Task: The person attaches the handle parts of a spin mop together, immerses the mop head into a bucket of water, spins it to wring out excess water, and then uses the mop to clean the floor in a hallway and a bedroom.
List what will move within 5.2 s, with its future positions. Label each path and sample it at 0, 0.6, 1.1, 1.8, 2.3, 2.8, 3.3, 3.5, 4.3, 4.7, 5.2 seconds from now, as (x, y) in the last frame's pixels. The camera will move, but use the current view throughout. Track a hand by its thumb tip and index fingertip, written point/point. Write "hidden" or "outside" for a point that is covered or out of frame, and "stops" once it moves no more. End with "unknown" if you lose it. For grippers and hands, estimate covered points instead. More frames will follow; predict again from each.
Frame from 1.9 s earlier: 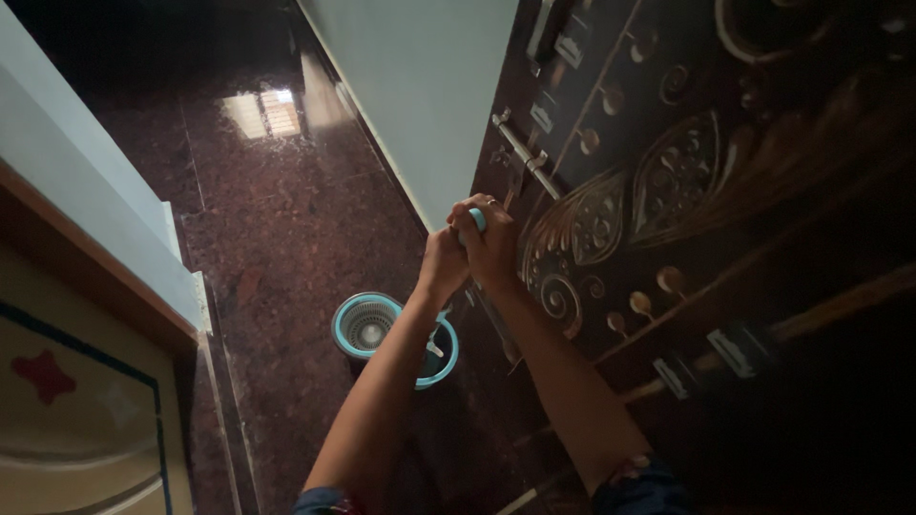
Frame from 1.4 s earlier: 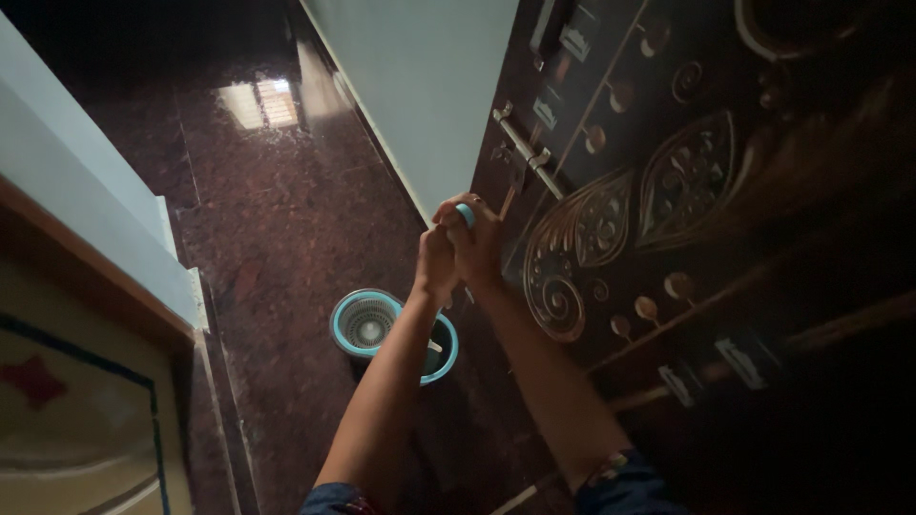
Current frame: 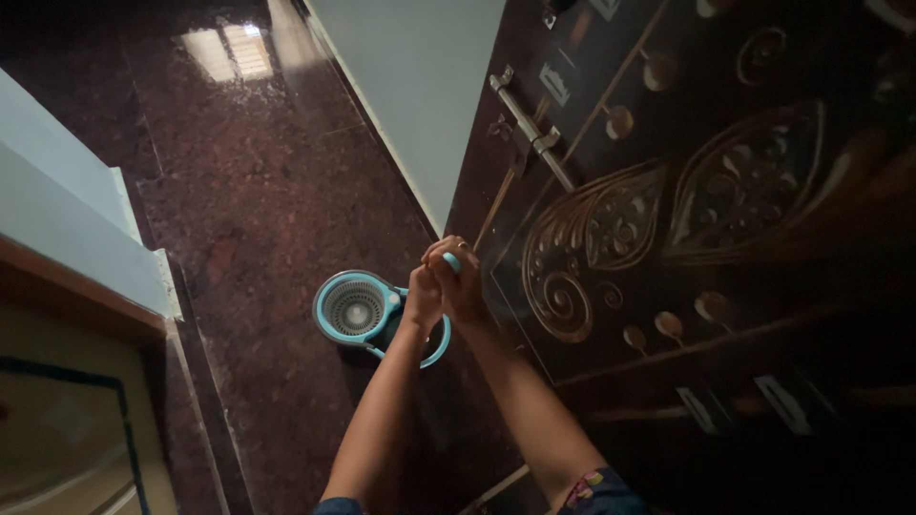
spin mop with turquoise grip and steel pole: (434, 300) (434, 312) (435, 282) (437, 274) (438, 272) (430, 269) (429, 280) (431, 286) (430, 306) (433, 309) (426, 290)
left hand: (454, 268)/(456, 261) (461, 288)/(459, 277) (446, 198)/(457, 206) (459, 171)/(452, 156) (454, 174)/(450, 166) (432, 181)/(445, 188) (434, 213)/(440, 225) (440, 232)/(442, 235) (447, 276)/(448, 260) (454, 285)/(456, 284) (444, 221)/(447, 232)
right hand: (432, 254)/(431, 261) (433, 276)/(435, 282) (433, 199)/(429, 203) (432, 150)/(427, 175) (430, 155)/(425, 176) (417, 172)/(413, 183) (420, 209)/(414, 219) (424, 222)/(419, 231) (424, 265)/(423, 268) (433, 272)/(428, 276) (422, 211)/(419, 218)

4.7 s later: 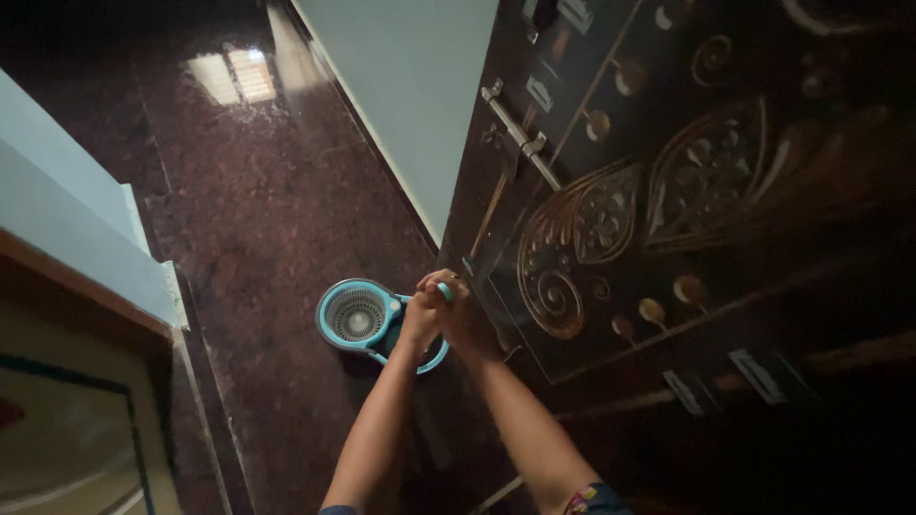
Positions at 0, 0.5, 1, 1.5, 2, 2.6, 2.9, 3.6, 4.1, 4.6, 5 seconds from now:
spin mop with turquoise grip and steel pole: (428, 319) (419, 300) (429, 299) (416, 281) (404, 273) (415, 300) (418, 310) (404, 318) (410, 290) stops
left hand: (449, 296)/(451, 296) (437, 234)/(441, 244) (456, 204)/(453, 208) (428, 189)/(434, 196) (414, 200)/(417, 206) (437, 255)/(435, 246) (436, 273)/(433, 262) (419, 296)/(415, 300) (415, 224)/(420, 232) (425, 192)/(426, 192) (411, 196)/(431, 202)
right hand: (427, 282)/(422, 286) (414, 223)/(412, 230) (412, 173)/(419, 193) (398, 172)/(399, 187) (382, 190)/(383, 199) (406, 242)/(403, 248) (412, 259)/(408, 267) (389, 284)/(387, 286) (397, 212)/(398, 220) (390, 175)/(388, 193) (396, 188)/(394, 201)

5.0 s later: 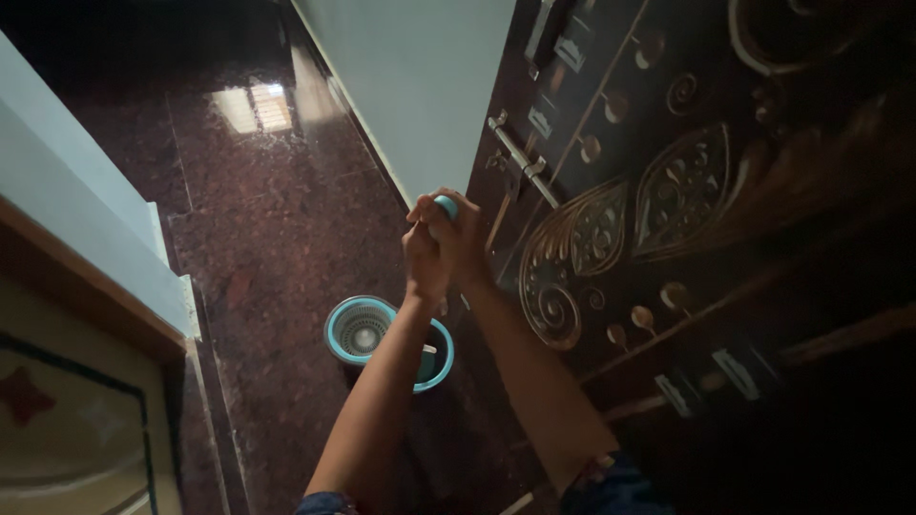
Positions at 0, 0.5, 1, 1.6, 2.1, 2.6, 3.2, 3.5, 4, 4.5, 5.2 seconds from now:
spin mop with turquoise grip and steel pole: (431, 288) (429, 295) (422, 317) (426, 337) (428, 344) (426, 301) (429, 294) (432, 295) (435, 305) (437, 322) (426, 339)
left hand: (433, 211)/(449, 217) (436, 233)/(442, 232) (439, 270)/(437, 261) (440, 302)/(442, 300) (446, 320)/(445, 329) (441, 226)/(445, 224) (446, 216)/(447, 213) (448, 210)/(448, 210) (447, 228)/(449, 223) (452, 261)/(451, 257) (441, 308)/(434, 292)
right hand: (423, 202)/(419, 214) (417, 221)/(412, 230) (411, 260)/(407, 266) (421, 292)/(419, 296) (421, 310)/(423, 311) (421, 211)/(418, 220) (424, 190)/(419, 204) (429, 191)/(423, 207) (433, 218)/(426, 225) (436, 249)/(430, 259) (418, 286)/(417, 287)

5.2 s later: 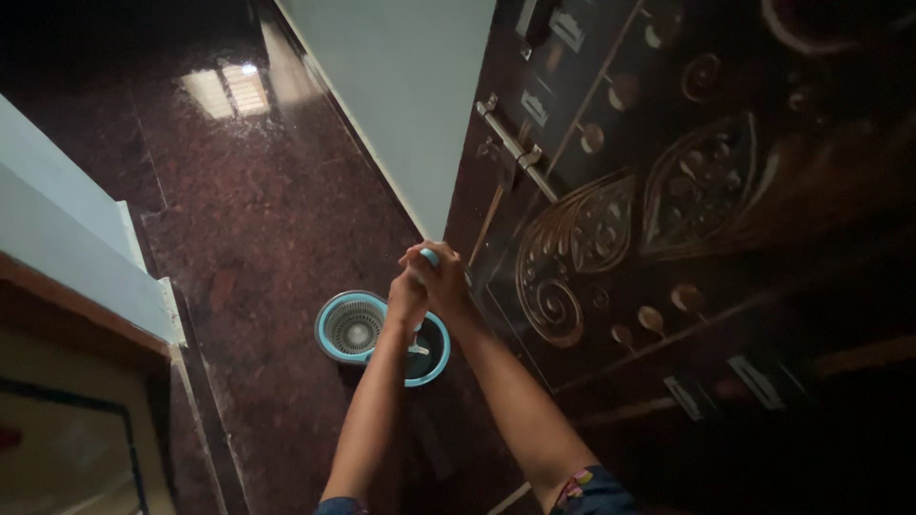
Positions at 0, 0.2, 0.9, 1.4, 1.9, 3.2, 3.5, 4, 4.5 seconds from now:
spin mop with turquoise grip and steel pole: (421, 309) (413, 307) (405, 270) (389, 256) (381, 247) (301, 212) (291, 230) (300, 219) (324, 216)
left hand: (434, 277)/(426, 262) (422, 297)/(415, 284) (415, 247)/(408, 227) (401, 265)/(386, 232) (383, 252)/(384, 239) (325, 215)/(301, 188) (314, 240)/(300, 218) (307, 188)/(307, 176) (314, 140)/(309, 124)
right hand: (408, 253)/(408, 255) (403, 262)/(410, 269) (387, 209)/(404, 189) (370, 164)/(389, 149) (347, 132)/(376, 110) (203, 42)/outside (207, 128)/(232, 67) (252, 124)/(300, 100) (274, 111)/(319, 92)

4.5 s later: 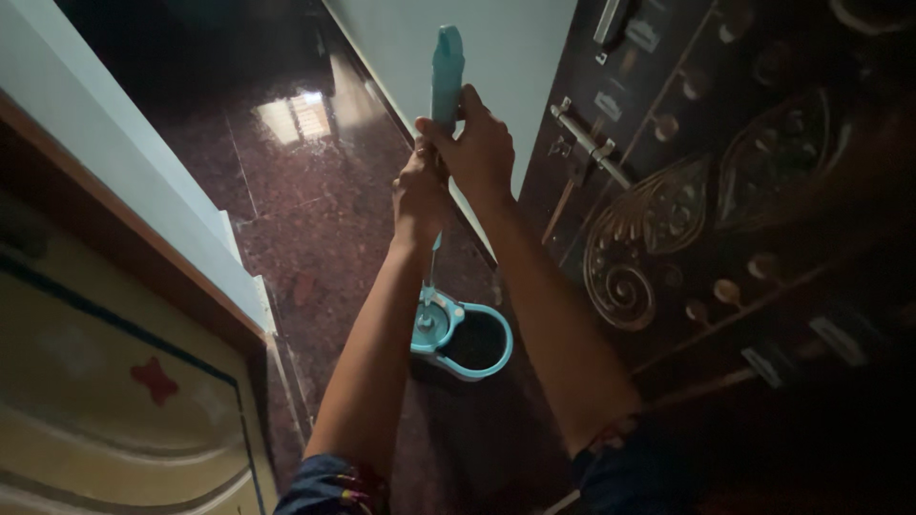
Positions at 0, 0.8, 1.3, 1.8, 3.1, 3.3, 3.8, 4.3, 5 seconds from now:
spin mop with turquoise grip and steel pole: (437, 215) (437, 248) (438, 300) (435, 287) (432, 319) (433, 277) (435, 303) (433, 298) (439, 311)
left hand: (438, 149)/(431, 136) (432, 197)/(423, 184) (430, 263)/(444, 266) (462, 211)/(454, 192) (453, 256)/(440, 245) (482, 132)/(441, 113) (459, 191)/(448, 183) (459, 196)/(459, 175) (459, 233)/(449, 222)
right hand: (415, 122)/(451, 108) (425, 174)/(447, 160) (430, 259)/(456, 238) (442, 224)/(455, 204) (441, 265)/(454, 239) (441, 196)/(457, 167) (431, 252)/(449, 221) (430, 219)/(453, 187) (438, 277)/(455, 257)

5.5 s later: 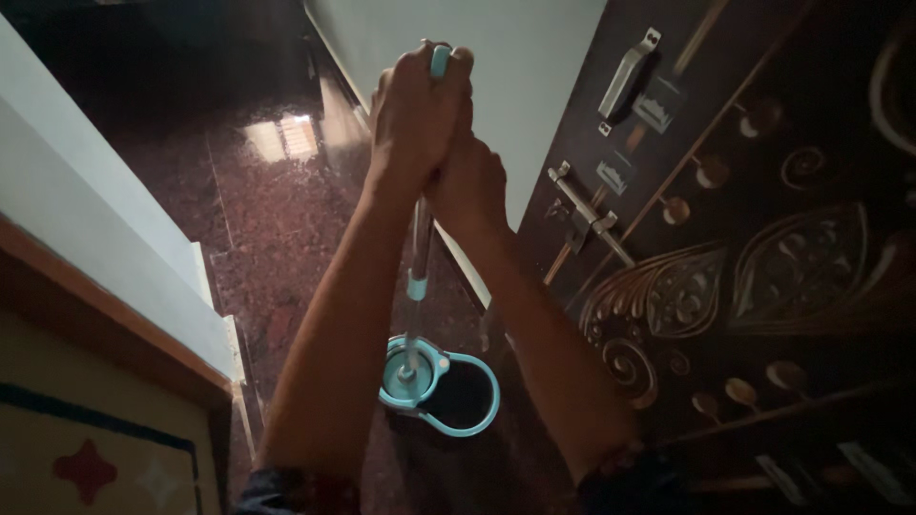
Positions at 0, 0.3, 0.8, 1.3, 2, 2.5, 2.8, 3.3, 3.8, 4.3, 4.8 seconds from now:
spin mop with turquoise grip and steel pole: (419, 260) (410, 292) (414, 293) (406, 300) (412, 285) (416, 321) (413, 298) (405, 300) (414, 306) stops
left hand: (454, 64)/(451, 88) (428, 177)/(423, 181) (447, 178)/(436, 186) (418, 186)/(416, 190) (430, 137)/(426, 149) (432, 240)/(423, 236) (437, 175)/(426, 185) (420, 196)/(422, 189) (439, 202)/(430, 196) (421, 191)/(425, 199) (435, 208)/(427, 204)
right hand: (418, 164)/(441, 147) (405, 232)/(423, 206) (418, 231)/(437, 198) (400, 243)/(418, 218) (409, 214)/(429, 198) (412, 283)/(425, 263) (409, 232)/(422, 216) (401, 242)/(419, 218) (415, 243)/(434, 196) (409, 242)/(427, 205) (409, 251)/(423, 227)

